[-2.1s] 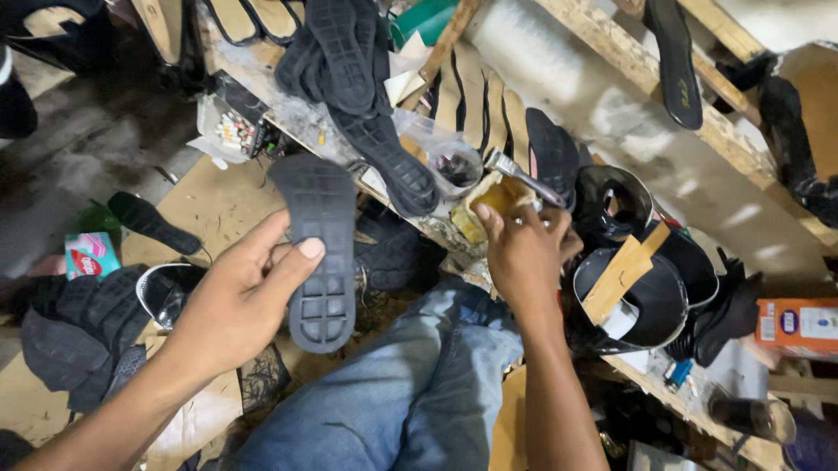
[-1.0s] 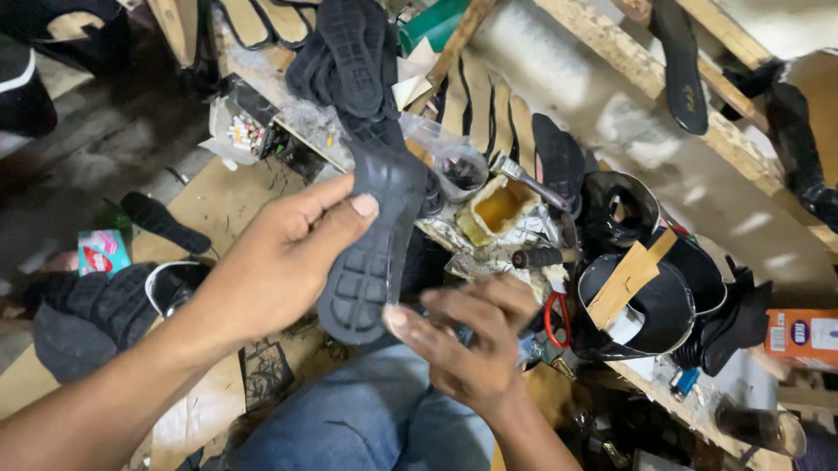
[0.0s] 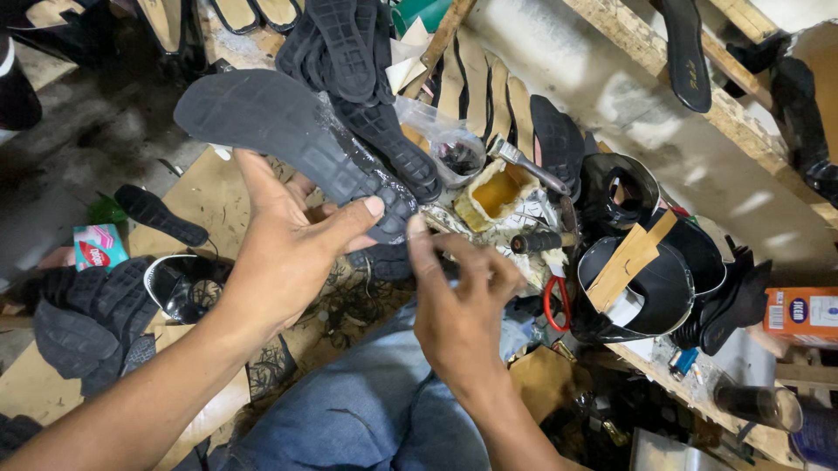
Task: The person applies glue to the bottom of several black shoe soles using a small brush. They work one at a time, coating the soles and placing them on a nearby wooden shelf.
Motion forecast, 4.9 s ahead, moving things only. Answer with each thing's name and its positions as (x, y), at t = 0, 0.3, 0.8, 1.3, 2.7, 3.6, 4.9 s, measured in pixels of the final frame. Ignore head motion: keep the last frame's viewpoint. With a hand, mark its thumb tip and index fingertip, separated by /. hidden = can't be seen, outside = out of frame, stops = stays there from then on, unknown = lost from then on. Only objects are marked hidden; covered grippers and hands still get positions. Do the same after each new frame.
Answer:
black rubber shoe sole: (304, 141) (324, 138) (332, 265) (313, 266) (347, 272) (352, 274) (356, 267)
left hand: (370, 206)/(278, 121) (370, 215)/(328, 137) (354, 218)/(332, 144) (318, 278)/(319, 220) (335, 294)/(353, 215) (340, 296)/(357, 217) (349, 290)/(371, 233)
right hand: (435, 271)/(403, 240) (425, 295)/(399, 255) (368, 287)/(436, 196) (457, 214)/(486, 195) (447, 264)/(397, 255) (422, 273)/(383, 263) (421, 245)/(388, 227)

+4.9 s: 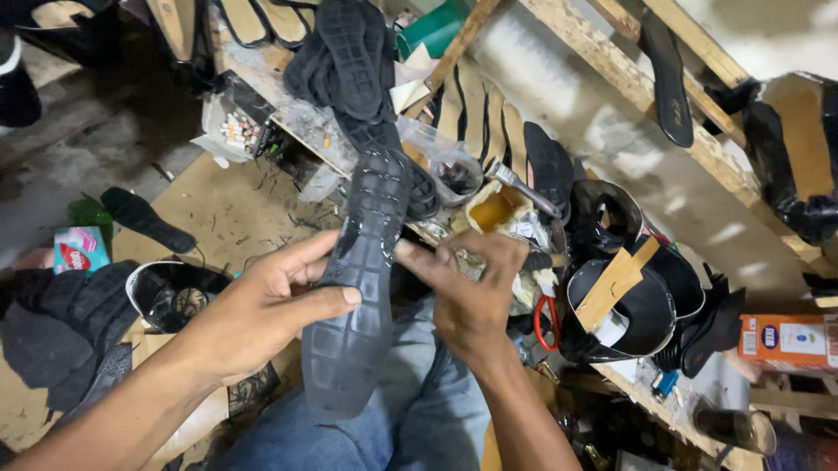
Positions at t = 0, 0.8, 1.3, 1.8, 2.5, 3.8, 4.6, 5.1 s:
black rubber shoe sole: (361, 277) (300, 285) (257, 261) (167, 236) (220, 217) (240, 303) (290, 271) (305, 280)
left hand: (355, 300)/(377, 245) (296, 310)/(317, 238) (266, 295)/(270, 220) (210, 261)/(143, 213) (191, 267)/(168, 169) (249, 296)/(258, 242) (290, 272)/(315, 197) (292, 289)/(309, 200)
right hand: (426, 259)/(398, 240) (370, 274)/(336, 260) (363, 285)/(312, 273) (327, 318)/(270, 300) (444, 240)/(464, 218) (434, 228)/(465, 211) (376, 271)/(329, 262) (379, 273)/(340, 266)

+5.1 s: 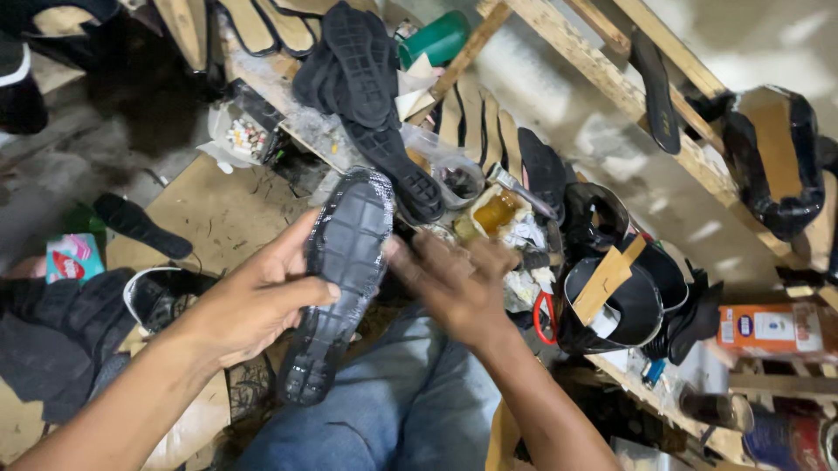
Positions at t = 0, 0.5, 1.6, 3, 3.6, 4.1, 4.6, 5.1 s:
black rubber shoe sole: (338, 281) (308, 307) (329, 292) (223, 319) (116, 260) outside outside outside
glossy black shoe with tan interior: (182, 37) (182, 37) (182, 37) (182, 37) (182, 37) (182, 37) (182, 37) (183, 15)
left hand: (329, 290)/(337, 206) (315, 299)/(308, 237) (289, 218)/(333, 218) (137, 271)/(181, 264) outside/(11, 195) outside outside outside
right hand: (408, 274)/(374, 268) (463, 218)/(487, 214) (414, 288)/(349, 279) (336, 326)/(323, 275) (284, 153)/(260, 90) (293, 144)/(287, 88) (294, 124)/(286, 70) (280, 128)/(271, 65)

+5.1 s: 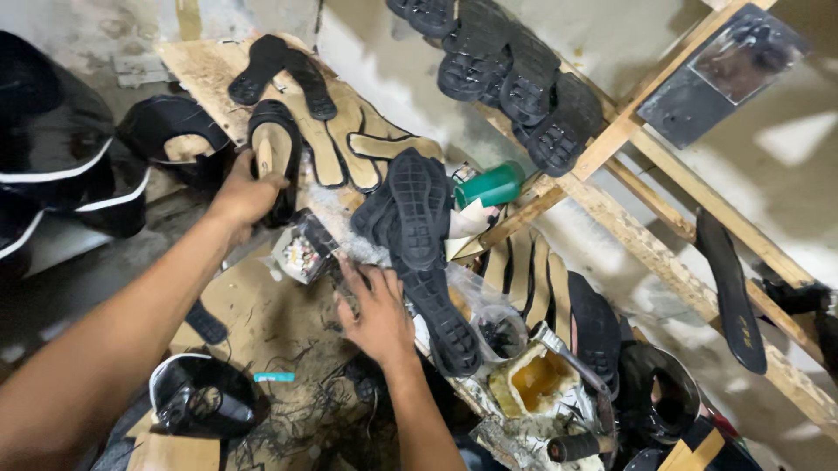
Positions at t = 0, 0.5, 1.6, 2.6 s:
glossy black shoe with tan interior: (274, 157) (200, 255) hidden hidden
left hand: (301, 159)/(277, 126) (179, 264)/(211, 251) (246, 247)/(236, 240) (370, 86)/(309, 44)
right hand: (323, 285)/(327, 230) (325, 293)/(329, 241) (331, 295)/(332, 248) (340, 289)/(343, 236)

